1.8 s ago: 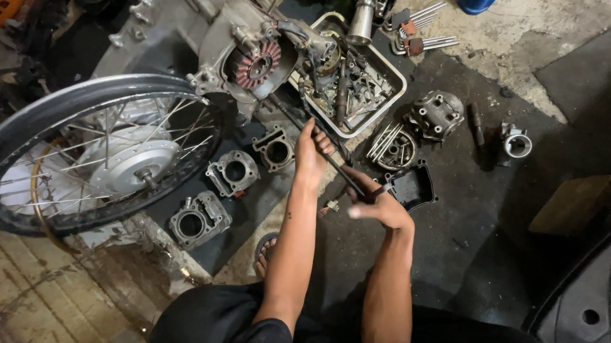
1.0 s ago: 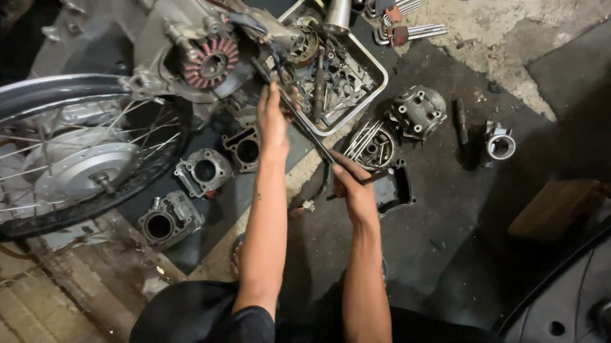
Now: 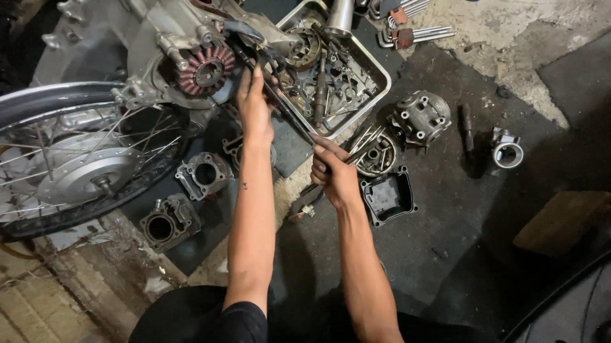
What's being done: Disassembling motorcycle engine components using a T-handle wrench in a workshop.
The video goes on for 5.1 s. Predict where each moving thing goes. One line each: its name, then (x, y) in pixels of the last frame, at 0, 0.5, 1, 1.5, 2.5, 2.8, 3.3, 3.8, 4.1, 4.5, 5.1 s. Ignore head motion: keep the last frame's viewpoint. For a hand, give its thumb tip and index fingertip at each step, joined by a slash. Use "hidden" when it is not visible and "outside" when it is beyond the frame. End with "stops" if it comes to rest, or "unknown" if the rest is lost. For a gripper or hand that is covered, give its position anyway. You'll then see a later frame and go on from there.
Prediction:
T-handle socket wrench: (290, 110) (293, 111) (308, 119) (318, 116) (328, 111) (318, 106) (320, 113) (319, 113) (318, 120) stops
left hand: (258, 71)/(264, 63) (279, 76)/(290, 90) (289, 74)/(291, 90) (308, 67)/(306, 82) (330, 82)/(325, 96) (331, 83)/(324, 96) (324, 80)/(319, 92) (317, 75)/(311, 89) (316, 76)/(310, 90) (314, 74)/(309, 88) (311, 70)/(307, 86)
right hand: (319, 149)/(310, 135) (315, 148)/(313, 128) (376, 145)/(363, 150) (354, 177)/(358, 158) (347, 179)/(352, 162) (363, 181)/(363, 155) (342, 203)/(336, 181) (338, 209)/(328, 183) (356, 195)/(366, 168) (351, 196)/(354, 174) (366, 181)/(377, 155)

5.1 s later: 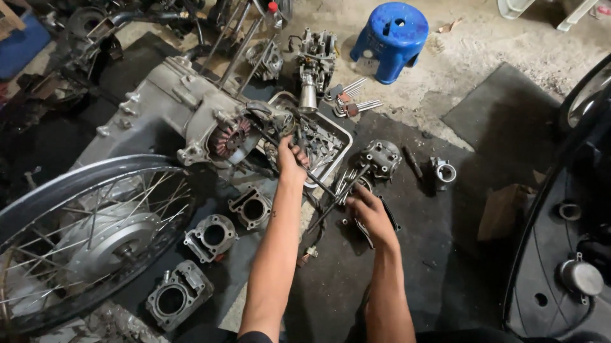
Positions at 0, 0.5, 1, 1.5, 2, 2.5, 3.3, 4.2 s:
left hand: (290, 136)/(288, 147) (286, 133)/(286, 144) (283, 132)/(284, 141) (280, 130)/(281, 140) (283, 126)/(281, 138) (277, 125)/(276, 136) (273, 126)/(274, 137) (269, 131)/(272, 140)
right hand: (349, 203)/(351, 184) (344, 211)/(343, 196) (340, 213)/(337, 199) (345, 210)/(344, 196) (345, 212)/(354, 189) (333, 210)/(329, 198) (333, 228)/(325, 220) (355, 225)/(341, 221)

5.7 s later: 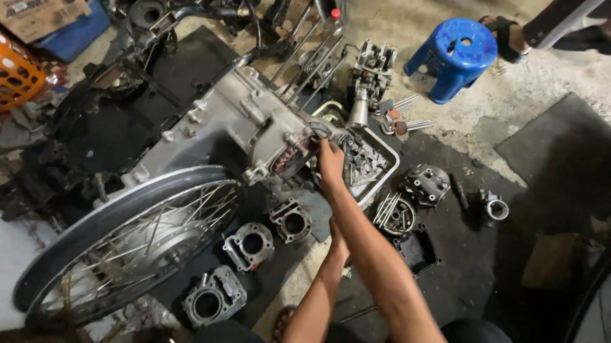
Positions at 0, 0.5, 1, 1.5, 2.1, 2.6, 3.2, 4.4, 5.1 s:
T-handle socket wrench: (346, 250) (357, 256) (367, 263) (366, 270) (372, 235) (379, 222) (392, 218) (399, 222) (428, 211)
engine cover with red stator coil and cable: (291, 157) (291, 157) (291, 157) (291, 157) (291, 157) (291, 157) (299, 164) (323, 196) (335, 231)
left hand: (340, 199)/(343, 210) (344, 209)/(348, 222) (350, 213)/(351, 227) (340, 218)/(344, 231) (317, 194)/(328, 203) (307, 179)/(299, 172) (285, 165)/(276, 152) (324, 207)/(320, 204) (320, 272)/(318, 252)
right hand: (321, 140)/(318, 144) (407, 203)/(409, 200) (405, 221)/(406, 216) (393, 236)/(391, 226) (418, 282)/(405, 265) (424, 253)/(412, 250) (433, 251)/(420, 246) (439, 254)/(427, 251) (464, 250)/(451, 244)

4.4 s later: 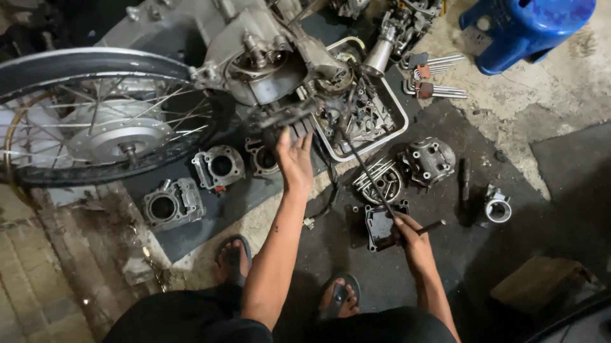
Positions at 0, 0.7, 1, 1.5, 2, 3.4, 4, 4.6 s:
T-handle socket wrench: (369, 178) (407, 175) (405, 186) (412, 191) (410, 182) (386, 163) (326, 142) (305, 124)
engine cover with red stator coil and cable: (284, 116) (292, 162) (283, 165) (299, 194) (306, 221) (280, 214) stops
left hand: (286, 133)/(286, 129) (272, 202)/(276, 182) (279, 198)/(271, 158) (329, 223)/(269, 186) (323, 250)/(284, 224) (272, 208)/(266, 190) (296, 102)/(291, 100) (282, 85)/(284, 76)
right hand: (398, 222)/(389, 217) (429, 228)/(418, 218) (429, 229)/(418, 222) (423, 221)/(416, 218) (421, 214)/(417, 215) (411, 213)/(401, 203) (347, 190)/(346, 180) (323, 172)/(324, 150)

